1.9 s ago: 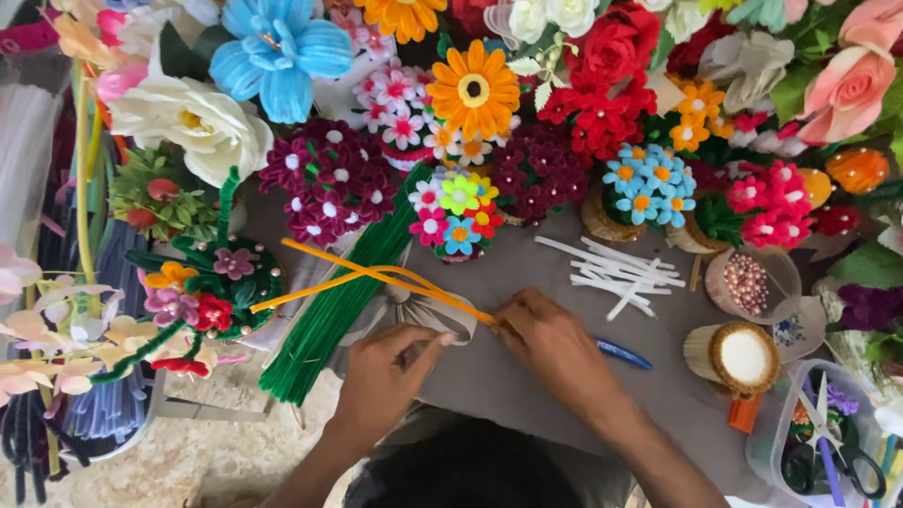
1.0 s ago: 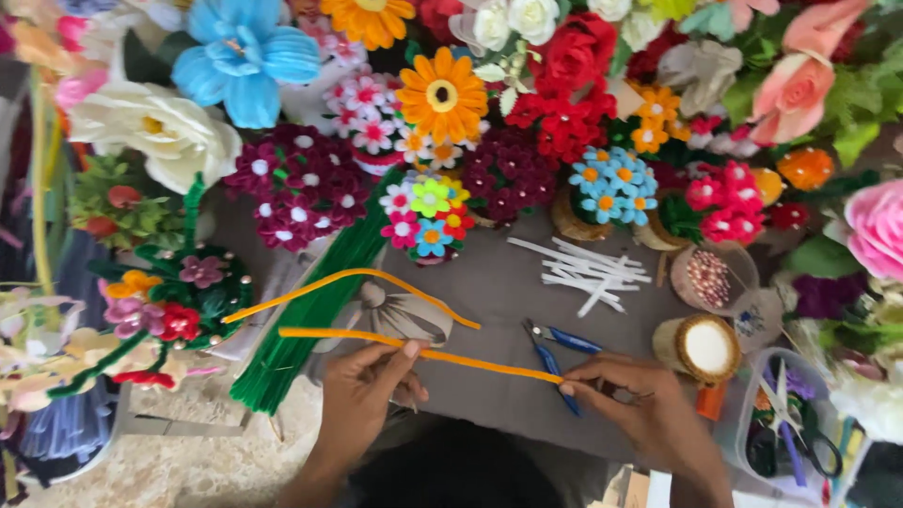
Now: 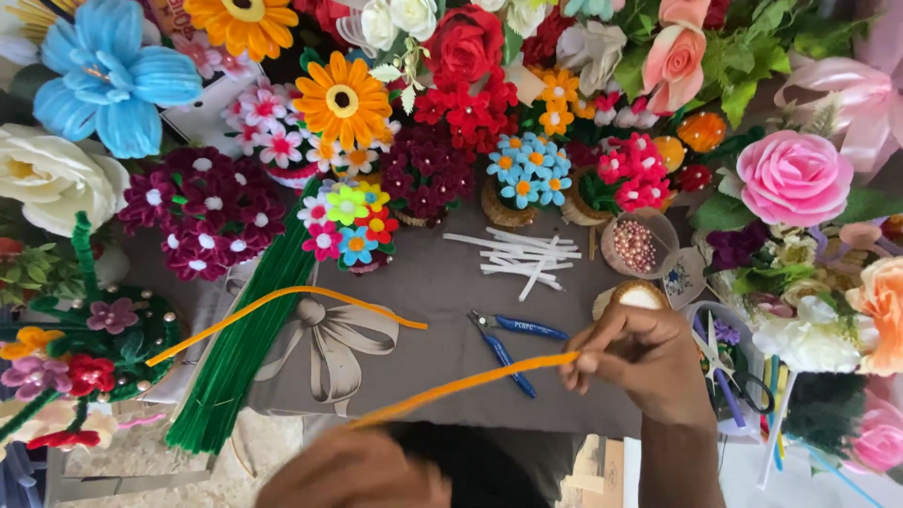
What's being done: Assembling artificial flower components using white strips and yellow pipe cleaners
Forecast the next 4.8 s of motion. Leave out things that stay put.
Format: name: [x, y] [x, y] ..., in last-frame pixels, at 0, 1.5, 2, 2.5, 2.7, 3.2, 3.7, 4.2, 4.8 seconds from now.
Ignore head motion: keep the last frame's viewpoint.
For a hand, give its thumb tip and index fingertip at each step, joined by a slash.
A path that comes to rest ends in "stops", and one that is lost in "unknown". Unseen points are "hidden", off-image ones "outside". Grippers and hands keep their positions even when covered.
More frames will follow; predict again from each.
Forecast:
yellow-orange pipe cleaner: [468, 382] [391, 407] [386, 408] [471, 324] [472, 306] [462, 302] [477, 304] [488, 307] [499, 298]
left hand: [450, 496]/[453, 459] [490, 350]/[502, 364] [486, 342]/[495, 357] [468, 327]/[477, 333] [470, 308]/[477, 313] [475, 285]/[483, 289] [497, 266]/[508, 267] [505, 276]/[516, 275] [505, 295]/[509, 291]
right hand: [575, 362]/[584, 364] [527, 340]/[524, 339] [515, 328]/[503, 309] [515, 323]/[501, 315] [508, 317]/[496, 310] [518, 298]/[515, 291] [498, 288]/[501, 295] [495, 293]/[493, 296] [517, 280]/[516, 290]

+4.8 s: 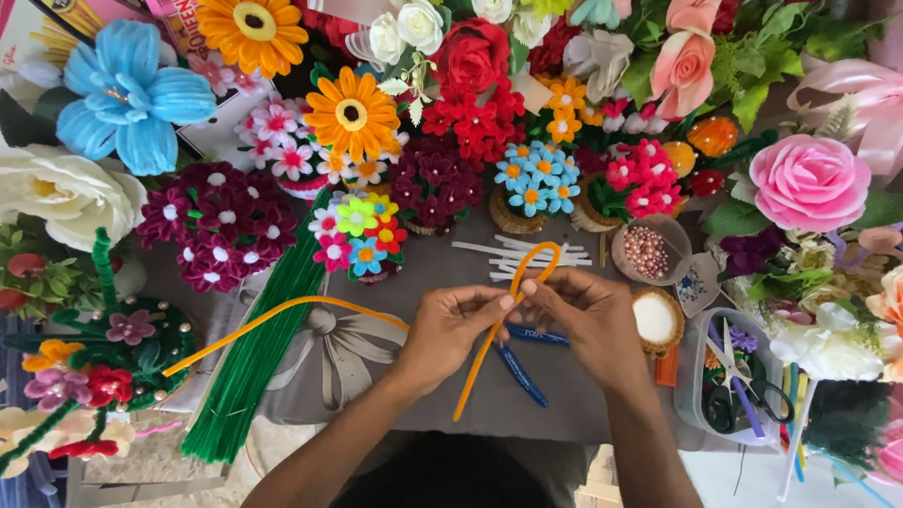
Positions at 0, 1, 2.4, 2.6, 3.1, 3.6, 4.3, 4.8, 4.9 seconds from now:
yellow-orange pipe cleaner: [508, 305] [513, 299] [504, 364] [506, 369] [491, 264] [497, 216] [493, 214] [485, 214] [485, 214]
left hand: [514, 301]/[517, 297] [514, 311]/[518, 303] [494, 368]/[501, 369] [495, 373]/[514, 362] [528, 302]/[541, 285] [527, 237]/[538, 227] [520, 242]/[532, 238] stops
right hand: [525, 286]/[525, 296] [520, 303]/[519, 305] [541, 366]/[530, 360] [546, 371]/[535, 366] [550, 328]/[541, 331] [577, 296]/[547, 286] [529, 305]/[548, 276] [532, 300]/[548, 283] [533, 302]/[547, 284]

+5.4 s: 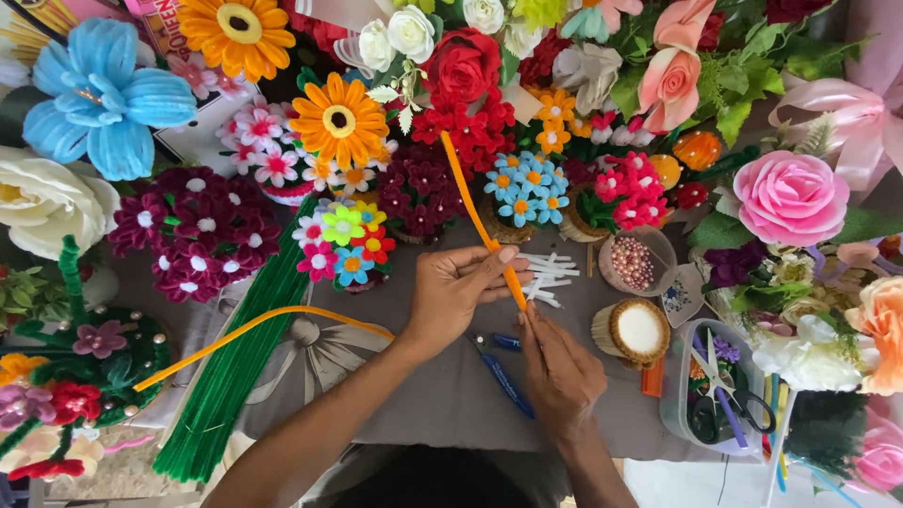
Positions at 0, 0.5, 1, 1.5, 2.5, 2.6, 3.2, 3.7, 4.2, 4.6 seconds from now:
yellow-orange pipe cleaner: [480, 229] [503, 238] [536, 279] [526, 271] [529, 261] [530, 263] [549, 253] [576, 266] [524, 285] [518, 278]
left hand: [509, 257]/[524, 254] [517, 268]/[528, 273] [525, 284]/[536, 297] [515, 266]/[523, 272] [526, 264]/[527, 262] [526, 265]/[530, 261] [529, 275]/[534, 274] [514, 271]/[535, 254] [516, 270]/[522, 261] [516, 273]/[521, 259]
right hand: [520, 323]/[530, 309] [527, 332]/[543, 305] [561, 280]/[548, 270] [534, 282]/[531, 277] [529, 265]/[535, 259] [528, 263]/[534, 259] [560, 251]/[563, 248] [593, 304]/[576, 272] [539, 304]/[541, 286] [525, 305]/[523, 292]

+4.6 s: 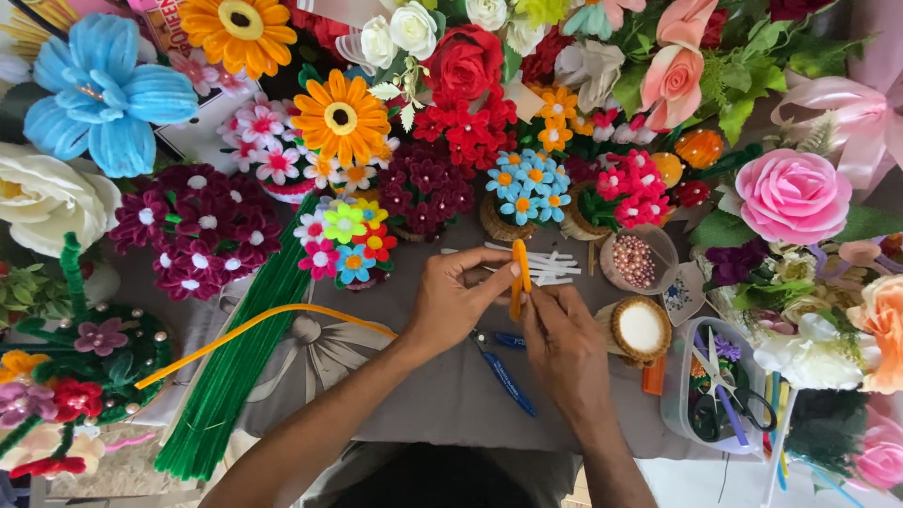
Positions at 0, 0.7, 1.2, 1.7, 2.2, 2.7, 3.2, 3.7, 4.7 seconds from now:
yellow-orange pipe cleaner: [519, 277] [514, 286] [506, 269] stops
left hand: [517, 272]/[523, 258] [518, 271]/[520, 262] [511, 247]/[508, 244] [506, 241]/[503, 237] [497, 240]/[495, 239] [502, 242]/[500, 240] [502, 240]/[502, 238] [495, 240]/[492, 236] [493, 237]/[491, 236]
right hand: [526, 303]/[524, 291] [523, 307]/[520, 292] [516, 307]/[528, 270] [512, 306]/[521, 284] [520, 303]/[528, 286] [521, 304]/[526, 290] [520, 308]/[526, 295] stops

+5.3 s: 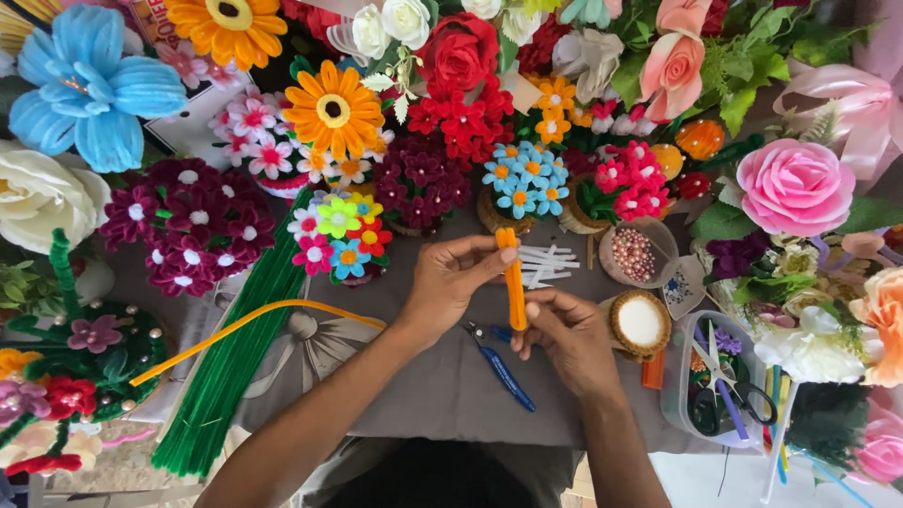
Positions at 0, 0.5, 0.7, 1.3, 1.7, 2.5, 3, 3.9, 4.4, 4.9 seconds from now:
yellow-orange pipe cleaner: [514, 281] [519, 286] [526, 289] [524, 299] [515, 304] [523, 302] [515, 300] [516, 299] [511, 294] [505, 286]
right hand: [527, 308]/[517, 299] [524, 300]/[524, 291] [538, 287]/[537, 286] [542, 294]/[550, 274] [519, 294]/[523, 284] [520, 287]/[522, 293] [515, 294]/[515, 301] [514, 290]/[516, 295] [513, 290]/[516, 300] [515, 292]/[512, 301]

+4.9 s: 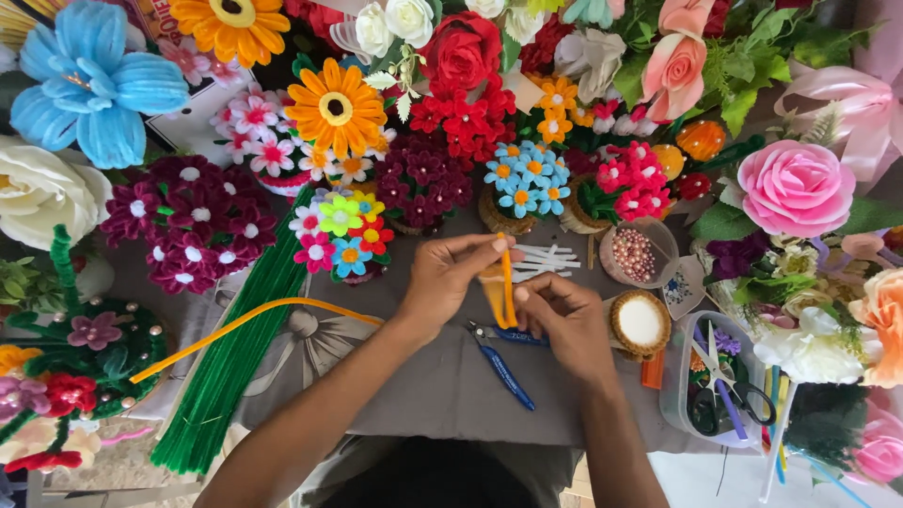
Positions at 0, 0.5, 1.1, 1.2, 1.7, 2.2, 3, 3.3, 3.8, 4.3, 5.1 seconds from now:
yellow-orange pipe cleaner: [505, 285] [524, 270] [517, 286] [515, 286] [500, 260] [499, 256] [502, 255] [506, 256] [504, 251] [504, 254] [491, 252]
left hand: [516, 243]/[516, 234] [505, 234]/[524, 236] [532, 265]/[534, 248] [529, 265]/[531, 249] [518, 239]/[512, 227] [512, 232]/[505, 229] [507, 236]/[504, 232] [511, 239]/[506, 228] [511, 237]/[506, 225] [503, 234]/[507, 222] [493, 237]/[520, 243]
right hand: [515, 291]/[512, 300] [532, 283]/[520, 285] [519, 303]/[504, 320] [518, 305]/[502, 320] [507, 303]/[511, 280] [522, 296]/[519, 282] [532, 296]/[533, 287] [528, 297]/[539, 277] [530, 289]/[535, 282] [522, 293]/[526, 287] [503, 378]/[527, 327]

